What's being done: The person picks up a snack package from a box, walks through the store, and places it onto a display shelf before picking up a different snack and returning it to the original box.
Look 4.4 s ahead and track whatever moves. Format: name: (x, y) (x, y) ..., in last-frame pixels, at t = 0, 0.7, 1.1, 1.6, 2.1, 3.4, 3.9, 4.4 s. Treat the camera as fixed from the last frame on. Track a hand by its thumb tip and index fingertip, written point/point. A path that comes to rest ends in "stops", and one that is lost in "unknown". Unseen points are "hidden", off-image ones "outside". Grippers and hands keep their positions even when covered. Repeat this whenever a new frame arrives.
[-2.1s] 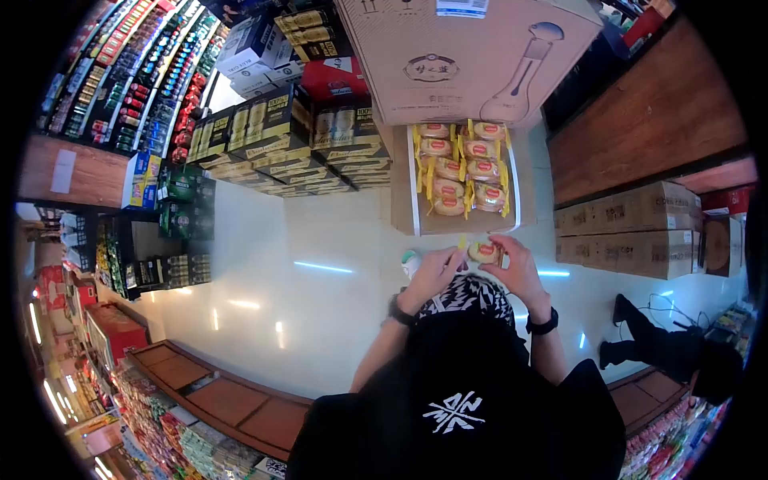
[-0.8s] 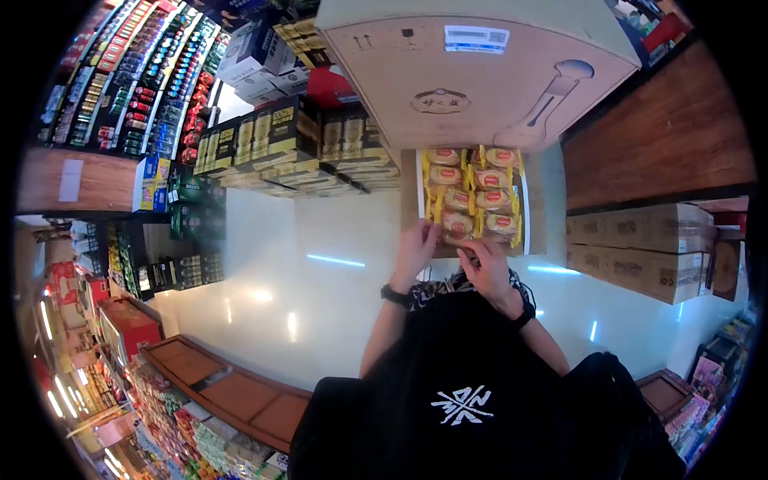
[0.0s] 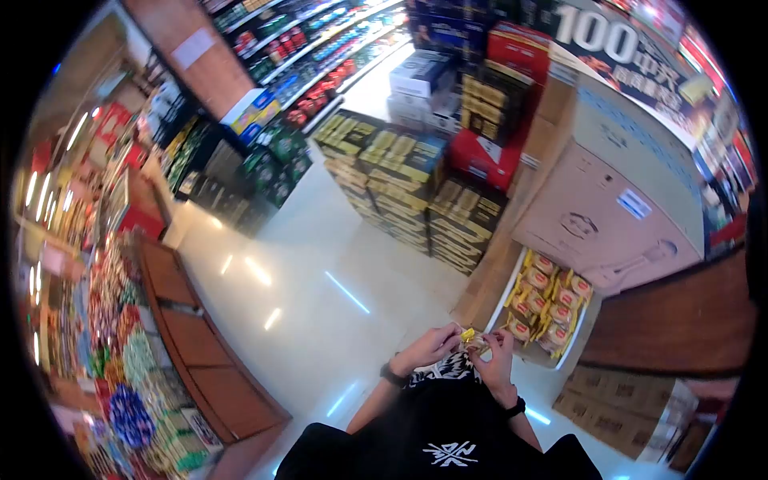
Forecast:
yellow-wrapped cake with red label: (476, 341) (443, 372) (435, 399) (374, 440) outside (244, 471) (232, 463) outside
left hand: (461, 338)/(462, 338) (427, 394)/(420, 392) (421, 429)/(409, 421) (356, 479)/(348, 469) outside outside (221, 476)/(233, 477) outside
right hand: (473, 351)/(485, 336) (440, 392)/(438, 374) (435, 418)/(430, 398) (358, 451)/(359, 450) outside outside (224, 472)/(228, 472) outside

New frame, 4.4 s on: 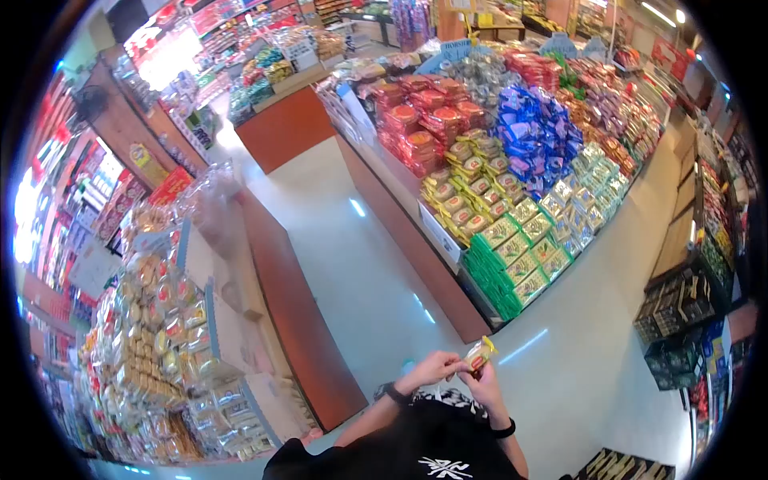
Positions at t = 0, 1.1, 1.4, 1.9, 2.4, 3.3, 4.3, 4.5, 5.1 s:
yellow-wrapped cake with red label: (478, 355) (447, 259) (462, 226) (476, 194) (477, 197) (466, 206) hidden hidden hidden
left hand: (466, 366)/(457, 373) (434, 268)/(437, 274) (448, 235)/(451, 239) (461, 203)/(466, 208) (463, 196)/(469, 197) (444, 273)/(450, 278) (466, 434)/(474, 443) (467, 447)/(474, 456) outside
right hand: (459, 373)/(467, 360) (441, 273)/(456, 258) (462, 237)/(472, 227) (475, 203)/(478, 200) (478, 190)/(482, 189) (438, 274)/(445, 276) (459, 438)/(467, 438) (458, 448)/(466, 449) outside

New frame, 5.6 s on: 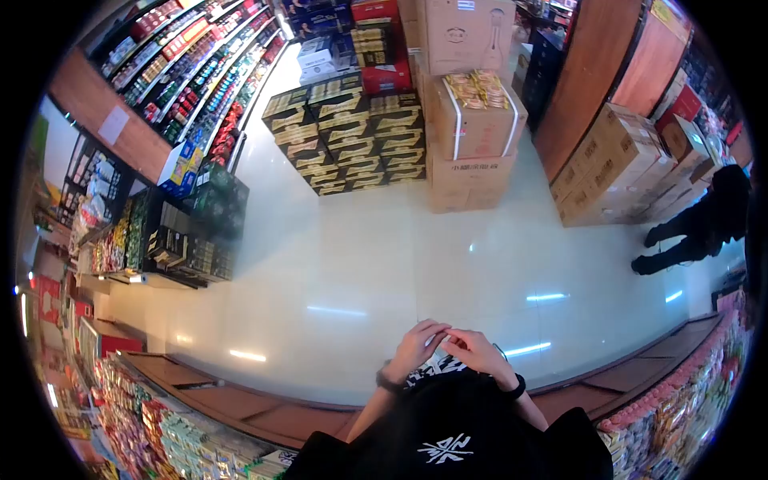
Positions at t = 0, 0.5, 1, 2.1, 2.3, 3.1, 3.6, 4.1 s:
left hand: (444, 336)/(448, 326) (472, 268)/(474, 261) (517, 208)/(517, 202) (479, 134)/(477, 128) (466, 120)/(463, 115) (463, 106)/(461, 110) stops
right hand: (445, 346)/(443, 334) (476, 275)/(472, 270) (523, 211)/(516, 207) (488, 137)/(490, 129) (482, 122)/(487, 117) (479, 111)/(477, 116) (486, 114)/(487, 120) (484, 115)/(486, 118)

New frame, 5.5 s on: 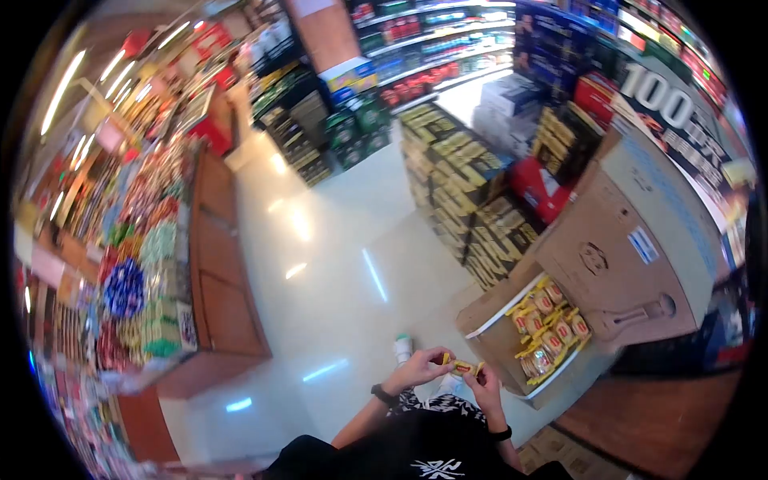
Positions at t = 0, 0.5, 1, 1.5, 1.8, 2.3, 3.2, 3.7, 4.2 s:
yellow-wrapped cake with red label: (462, 366) (428, 383) (353, 399) (306, 414) (283, 431) (276, 448) (280, 437) stops
left hand: (452, 368)/(451, 360) (421, 397)/(422, 385) (357, 413)/(356, 401) (302, 418)/(311, 412) (278, 435)/(287, 427) (264, 453)/(279, 453) (273, 442)/(285, 432) (269, 439)/(280, 431) (267, 441)/(283, 436)
right hand: (465, 375)/(467, 367) (432, 383)/(434, 378) (358, 395)/(362, 391) (309, 407)/(314, 405) (287, 423)/(291, 422) (285, 442)/(284, 438) (283, 433)/(278, 428) (285, 429)/(280, 420) (282, 440)/(278, 428)

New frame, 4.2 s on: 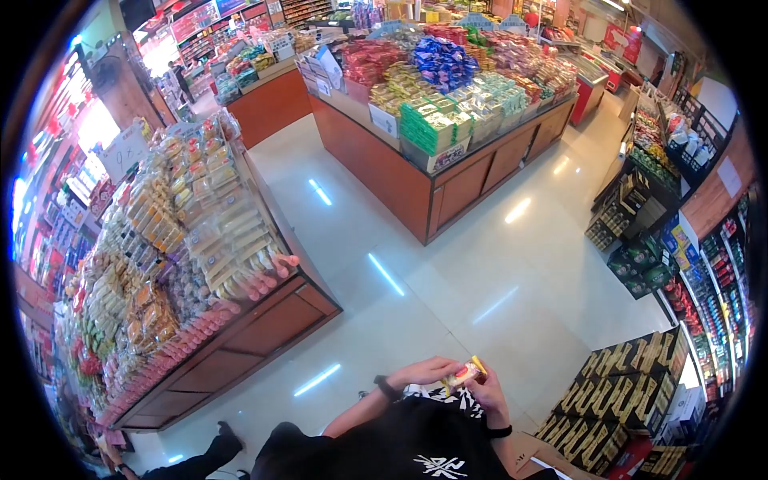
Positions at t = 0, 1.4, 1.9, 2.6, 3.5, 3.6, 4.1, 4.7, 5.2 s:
yellow-wrapped cake with red label: (464, 374) (476, 365) (477, 369) (472, 369) (458, 302) (458, 287) (474, 239) (447, 219) (393, 186)
left hand: (460, 367)/(464, 375) (467, 383)/(470, 362) (469, 388)/(472, 364) (465, 381)/(467, 364) (455, 307)/(450, 296) (456, 292)/(451, 282) (473, 242)/(465, 235) (447, 220)/(440, 215) (388, 182)/(384, 183)
right hand: (464, 381)/(466, 361) (474, 371)/(483, 357) (475, 374)/(485, 362) (466, 376)/(480, 366) (464, 308)/(464, 296) (464, 295)/(464, 283) (479, 241)/(477, 232) (449, 226)/(450, 219) (395, 190)/(398, 185)

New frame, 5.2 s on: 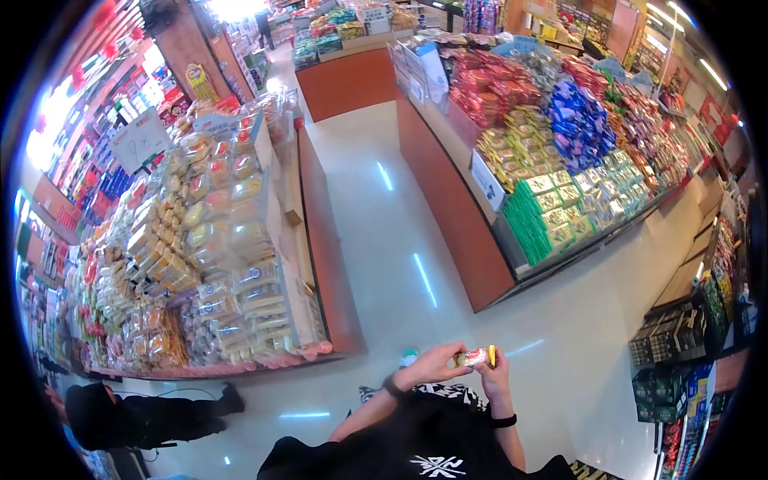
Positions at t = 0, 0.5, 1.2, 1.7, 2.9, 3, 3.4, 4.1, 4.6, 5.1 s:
yellow-wrapped cake with red label: (475, 358) (461, 334) (495, 263) (520, 217) (514, 164) (515, 163) (515, 163) (515, 163) hidden hidden
left hand: (472, 370)/(465, 355) (455, 344)/(449, 332) (490, 271)/(485, 264) (514, 222)/(511, 217) (505, 163)/(506, 161) (504, 161)/(508, 158) (507, 168)/(513, 165) (521, 260)/(526, 266) (510, 365)/(512, 375) (488, 417)/(488, 424)
right hand: (475, 362)/(481, 351) (458, 340)/(462, 328) (497, 264)/(498, 258) (522, 218)/(519, 215) (508, 167)/(519, 169) (509, 166)/(519, 169) (513, 168)/(522, 170) (514, 266)/(518, 267) (504, 367)/(511, 367) (482, 419)/(490, 420)

